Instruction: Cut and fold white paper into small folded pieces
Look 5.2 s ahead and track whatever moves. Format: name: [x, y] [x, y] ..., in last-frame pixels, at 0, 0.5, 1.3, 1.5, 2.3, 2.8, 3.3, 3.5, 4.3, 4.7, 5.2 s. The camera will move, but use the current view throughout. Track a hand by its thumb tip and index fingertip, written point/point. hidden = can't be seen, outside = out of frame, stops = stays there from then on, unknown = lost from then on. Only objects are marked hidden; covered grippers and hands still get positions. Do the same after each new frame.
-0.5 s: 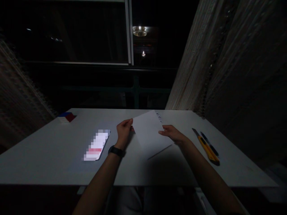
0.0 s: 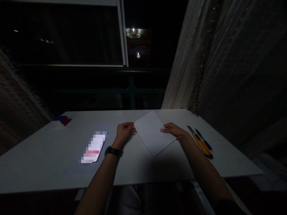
white paper sheet: [154, 133] [159, 133] [156, 134] [154, 133] [155, 136] [155, 138] [141, 133] [141, 134] [146, 140] [145, 134] [148, 137]
left hand: [135, 124]/[135, 124] [134, 125]/[135, 126] [138, 127]/[138, 129] [137, 126]/[137, 128] [139, 133]/[138, 129] [136, 127]/[137, 122] [136, 124]/[136, 126] [136, 124]/[134, 127] [144, 133]/[144, 130] [139, 127]/[139, 125] [145, 130]/[143, 126]
right hand: [162, 132]/[159, 132] [166, 131]/[165, 133] [164, 131]/[162, 133] [163, 133]/[158, 130] [164, 133]/[157, 125] [162, 133]/[157, 130] [148, 134]/[142, 132] [148, 138]/[144, 127] [146, 130]/[150, 123] [145, 124]/[147, 122] [149, 123]/[149, 125]

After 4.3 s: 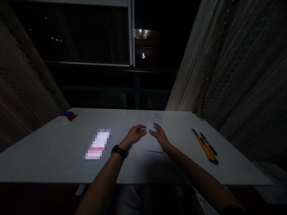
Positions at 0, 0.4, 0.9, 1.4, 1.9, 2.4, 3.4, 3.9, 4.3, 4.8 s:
white paper sheet: [149, 140] [149, 135] [151, 138] [151, 139] [150, 138] [152, 137] [144, 128] stops
left hand: [148, 133]/[147, 130] [143, 127]/[143, 125] [149, 130]/[147, 126] [150, 131]/[149, 125] [148, 128]/[148, 124] [149, 130]/[151, 124] [139, 121]/[137, 117] [140, 122]/[139, 117] stops
right hand: [150, 131]/[153, 123] [149, 124]/[150, 122] [153, 124]/[152, 125] [155, 124]/[153, 127] [152, 123]/[150, 123] [155, 121]/[153, 122] [138, 112]/[139, 113] [139, 110]/[142, 113] [141, 108]/[143, 111] [143, 108]/[143, 110]

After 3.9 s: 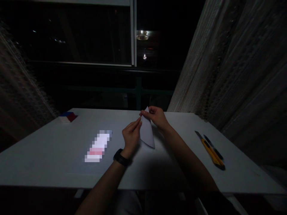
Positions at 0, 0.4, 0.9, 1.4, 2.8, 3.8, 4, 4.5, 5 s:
right hand: [141, 111]/[144, 114] [143, 109]/[145, 112] [145, 109]/[145, 111] [146, 109]/[147, 112] [147, 109]/[150, 110] [149, 108]/[151, 109] [145, 112]/[147, 114] [144, 115]/[148, 118] [142, 111]/[146, 114]

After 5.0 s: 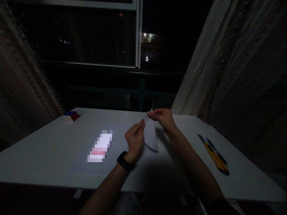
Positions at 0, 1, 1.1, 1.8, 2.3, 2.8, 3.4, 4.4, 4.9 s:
white paper sheet: [151, 133] [151, 135] [151, 135] [152, 135] [153, 136] [155, 144] [153, 144] [155, 147] [155, 137]
left hand: [145, 126]/[145, 120] [145, 125]/[144, 120] [144, 125]/[144, 119] [145, 125]/[144, 120] [147, 125]/[145, 121] [149, 119]/[149, 122] [148, 124]/[148, 131] [142, 123]/[144, 126] [150, 129]/[149, 125]
right hand: [147, 113]/[150, 116] [150, 112]/[150, 114] [150, 116]/[149, 119] [151, 117]/[151, 121] [153, 119]/[153, 124] [149, 128]/[152, 133] [149, 130]/[152, 135] [152, 133]/[154, 138] [157, 125]/[157, 129]

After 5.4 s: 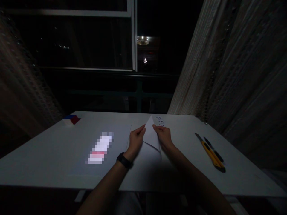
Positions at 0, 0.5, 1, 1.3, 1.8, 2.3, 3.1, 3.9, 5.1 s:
white paper sheet: [152, 137] [151, 138] [150, 139] [149, 139] [148, 139] [149, 139] [148, 139] [148, 136] [144, 143]
left hand: [146, 129]/[146, 125] [146, 129]/[145, 125] [146, 129]/[145, 126] [144, 129]/[143, 126] [143, 128]/[142, 125] [143, 128]/[143, 124] [141, 127]/[141, 124] [141, 126]/[139, 123] [141, 124]/[142, 125]
right hand: [153, 126]/[152, 130] [152, 126]/[151, 130] [152, 127]/[151, 131] [151, 127]/[150, 133] [150, 129]/[150, 135] [151, 128]/[151, 134] [150, 129]/[149, 135] [149, 130]/[149, 135] [147, 137]/[149, 143]

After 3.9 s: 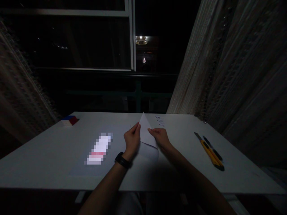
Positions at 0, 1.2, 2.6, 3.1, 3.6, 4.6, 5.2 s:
white paper sheet: [147, 136] [143, 143] [146, 141] [149, 136] [145, 134] [142, 138] [141, 137]
left hand: [140, 126]/[139, 123] [140, 124]/[141, 125] [141, 124]/[147, 127] [142, 127]/[142, 127] [137, 125]/[137, 121] [133, 124]/[133, 121] [131, 124]/[131, 121]
right hand: [148, 130]/[149, 135] [146, 137]/[149, 142] [148, 136]/[152, 141] [150, 129]/[152, 135] [148, 130]/[150, 136] [146, 133]/[149, 141] [145, 135]/[151, 143]

